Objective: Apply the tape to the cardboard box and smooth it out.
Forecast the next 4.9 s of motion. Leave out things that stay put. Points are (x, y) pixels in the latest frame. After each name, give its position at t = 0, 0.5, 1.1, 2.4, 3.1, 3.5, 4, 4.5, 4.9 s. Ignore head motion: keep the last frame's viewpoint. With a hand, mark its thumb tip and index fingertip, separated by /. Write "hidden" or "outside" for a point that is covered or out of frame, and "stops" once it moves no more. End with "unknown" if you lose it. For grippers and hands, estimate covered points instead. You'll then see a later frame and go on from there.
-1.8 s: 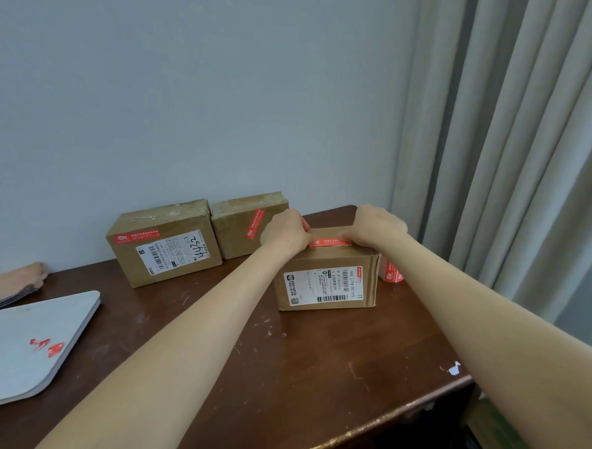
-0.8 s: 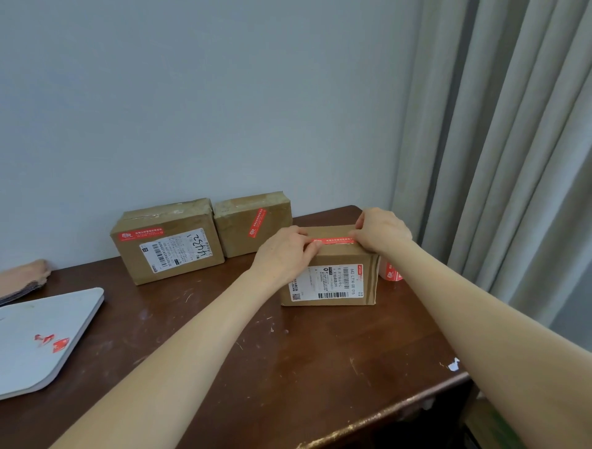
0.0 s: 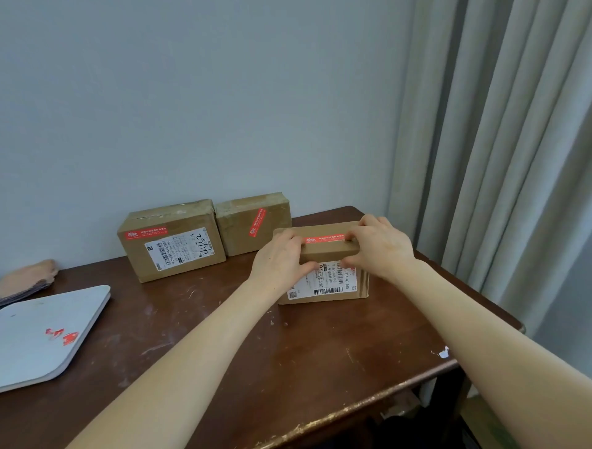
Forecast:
left hand: (319, 261)/(305, 236) (329, 263)/(320, 230) (327, 262)/(322, 230) (320, 262)/(307, 231) (313, 258)/(306, 234) (311, 261)/(300, 234) (316, 261)/(304, 230) (311, 258)/(306, 232) (310, 259)/(301, 234)
right hand: (336, 260)/(343, 236) (322, 270)/(325, 231) (323, 267)/(324, 234) (330, 264)/(340, 232) (338, 259)/(339, 233) (339, 261)/(341, 228) (333, 265)/(341, 232) (337, 259)/(341, 233) (339, 263)/(346, 230)

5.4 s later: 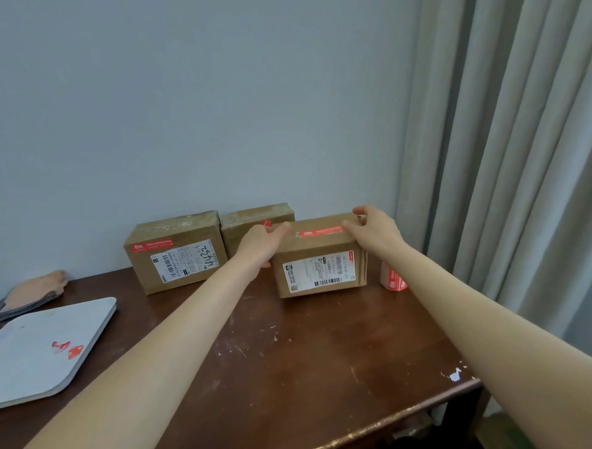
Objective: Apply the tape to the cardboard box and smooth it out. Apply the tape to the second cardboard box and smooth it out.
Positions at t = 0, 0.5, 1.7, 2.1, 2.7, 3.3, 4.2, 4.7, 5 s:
cardboard box with white shipping label: (319, 258) (343, 220) (335, 217) stops
cardboard box with clear packing tape: (252, 225) (252, 225) (257, 232) (257, 234) (280, 252) (315, 277) (320, 271) stops
red tape strip: (321, 231) (346, 198) (338, 204) stops
red tape strip: (267, 224) (267, 224) (267, 224) (267, 224) (281, 247) (314, 263) stops
left hand: (286, 219)/(272, 225) (325, 187)/(308, 196) (244, 226)/(231, 218) (246, 228)/(227, 220) (249, 227)/(239, 224) (293, 252)/(276, 231) (309, 242)/(310, 223) (317, 233)/(317, 230) (318, 234)/(319, 232)
right hand: (344, 219)/(354, 208) (365, 200)/(368, 191) (276, 232)/(282, 208) (276, 233)/(284, 210) (301, 231)/(310, 220) (335, 243)/(346, 234) (335, 236)/(338, 233) stops

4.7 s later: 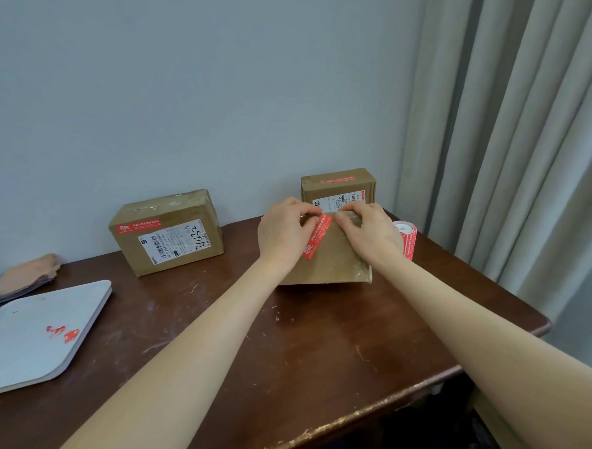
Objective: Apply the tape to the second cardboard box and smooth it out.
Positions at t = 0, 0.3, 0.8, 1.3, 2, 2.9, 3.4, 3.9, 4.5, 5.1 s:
left hand: (319, 210)/(319, 207) (321, 211)/(322, 208) (321, 210)/(323, 209) (323, 209)/(324, 209) (323, 210)/(324, 211) (320, 209)/(319, 214) (319, 207)/(319, 213) (319, 210)/(320, 214) (315, 225)/(308, 203) (315, 249)/(307, 209)
right hand: (338, 210)/(340, 209) (336, 210)/(340, 209) (335, 213)/(341, 208) (336, 214)/(340, 209) (337, 215)/(342, 208) (338, 214)/(341, 208) (337, 215)/(341, 208) (322, 219)/(332, 211) (322, 216)/(327, 218) (322, 215)/(327, 219)

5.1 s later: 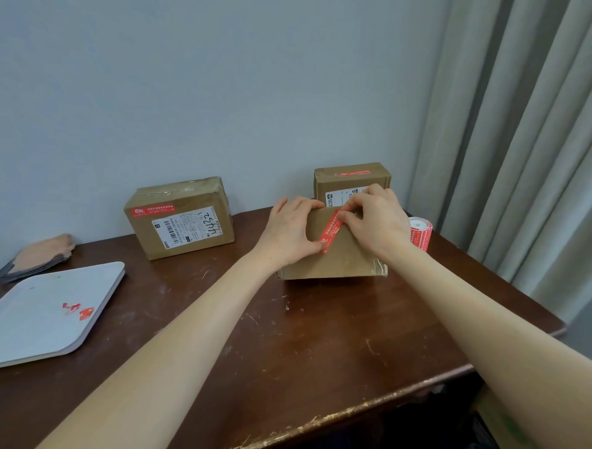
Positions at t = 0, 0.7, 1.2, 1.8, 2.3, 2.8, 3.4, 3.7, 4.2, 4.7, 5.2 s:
red tape strip: (331, 231) (332, 230) (332, 229) (335, 224) (353, 191) (355, 189) (334, 193) (329, 201) (326, 211) (325, 220) (326, 222)
left hand: (329, 241)/(322, 200) (329, 242)/(322, 201) (330, 243)/(323, 201) (329, 245)/(323, 200) (320, 248)/(326, 218) (315, 198)/(312, 197) (316, 193)/(315, 192) (311, 198)/(311, 199) (309, 208)/(308, 207) (308, 217)/(301, 207) (308, 219)/(305, 210)
right hand: (337, 207)/(342, 211) (338, 208)/(343, 212) (339, 208)/(345, 213) (344, 204)/(349, 209) (372, 181)/(374, 193) (374, 183)/(376, 192) (352, 184)/(357, 191) (346, 194)/(354, 201) (344, 208)/(355, 214) (348, 218)/(354, 214) (348, 217)/(355, 215)

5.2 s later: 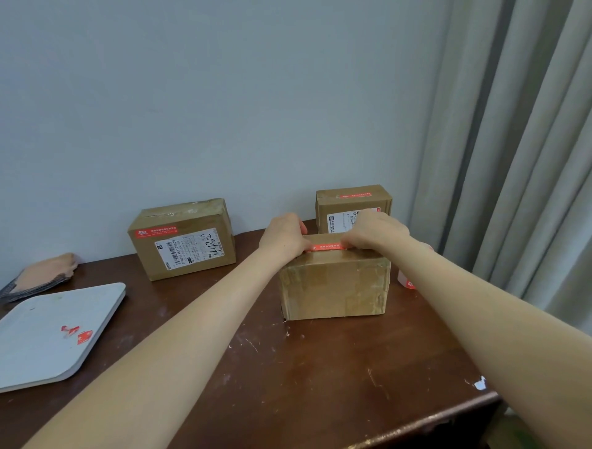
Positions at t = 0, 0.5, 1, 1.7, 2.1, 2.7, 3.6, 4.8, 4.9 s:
left hand: (309, 243)/(306, 233) (313, 242)/(317, 229) (324, 272)/(308, 242) (325, 278)/(310, 244) (331, 283)/(323, 241) (327, 279)/(324, 242) (330, 281)/(317, 240) (322, 280)/(306, 241) (326, 281)/(318, 235)
right hand: (350, 241)/(356, 240) (352, 233)/(339, 225) (332, 277)/(339, 247) (338, 278)/(348, 247) (332, 282)/(332, 241) (336, 279)/(333, 244) (332, 282)/(339, 243) (342, 280)/(345, 232) (339, 281)/(339, 236)

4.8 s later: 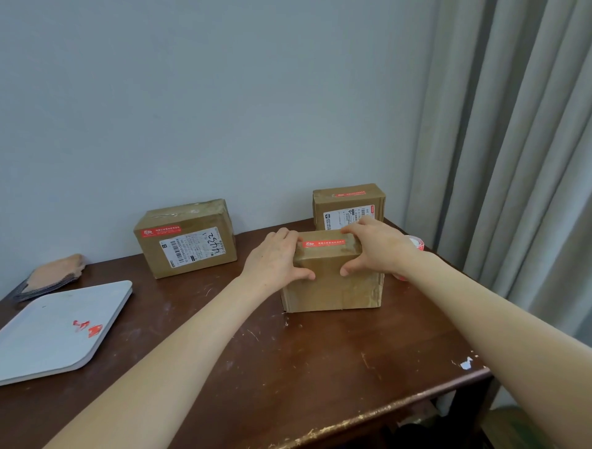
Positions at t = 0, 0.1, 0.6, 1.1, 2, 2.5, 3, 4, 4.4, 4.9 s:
cardboard box with clear packing tape: (332, 272) (332, 272) (333, 272) (333, 273) (335, 271) (335, 270) (333, 268) (328, 234) (323, 244) (326, 253)
left hand: (318, 272)/(303, 236) (322, 273)/(313, 230) (321, 273)/(307, 236) (327, 268)/(320, 239) (326, 267)/(310, 235) (319, 260)/(311, 234) (295, 265)/(274, 226) (289, 220)/(287, 202) (290, 231)/(288, 220) (285, 227)/(285, 226)
right hand: (336, 272)/(339, 227) (334, 273)/(334, 231) (333, 272)/(342, 239) (327, 271)/(329, 238) (334, 272)/(345, 235) (337, 266)/(345, 235) (357, 266)/(377, 213) (349, 218)/(365, 201) (347, 213)/(366, 219) (353, 222)/(360, 217)

